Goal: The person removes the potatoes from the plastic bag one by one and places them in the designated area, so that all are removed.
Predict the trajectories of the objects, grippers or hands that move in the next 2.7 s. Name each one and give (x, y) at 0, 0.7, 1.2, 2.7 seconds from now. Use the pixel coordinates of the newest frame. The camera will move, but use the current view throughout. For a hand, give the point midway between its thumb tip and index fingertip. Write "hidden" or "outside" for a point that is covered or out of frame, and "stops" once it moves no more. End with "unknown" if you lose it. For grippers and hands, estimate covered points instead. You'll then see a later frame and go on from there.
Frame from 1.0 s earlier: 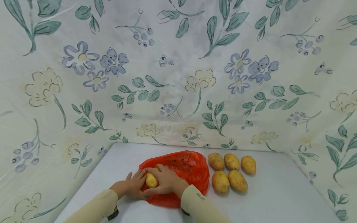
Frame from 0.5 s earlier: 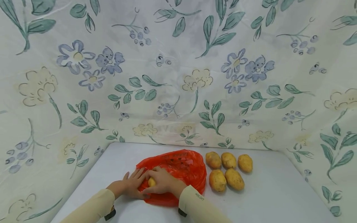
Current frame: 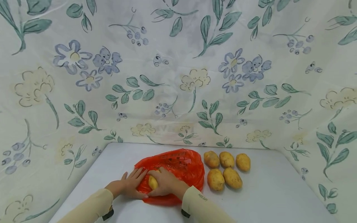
yellow potato: (153, 182) (159, 177) (178, 170) (251, 170)
right hand: (139, 183) (145, 178) (161, 170) (235, 168)

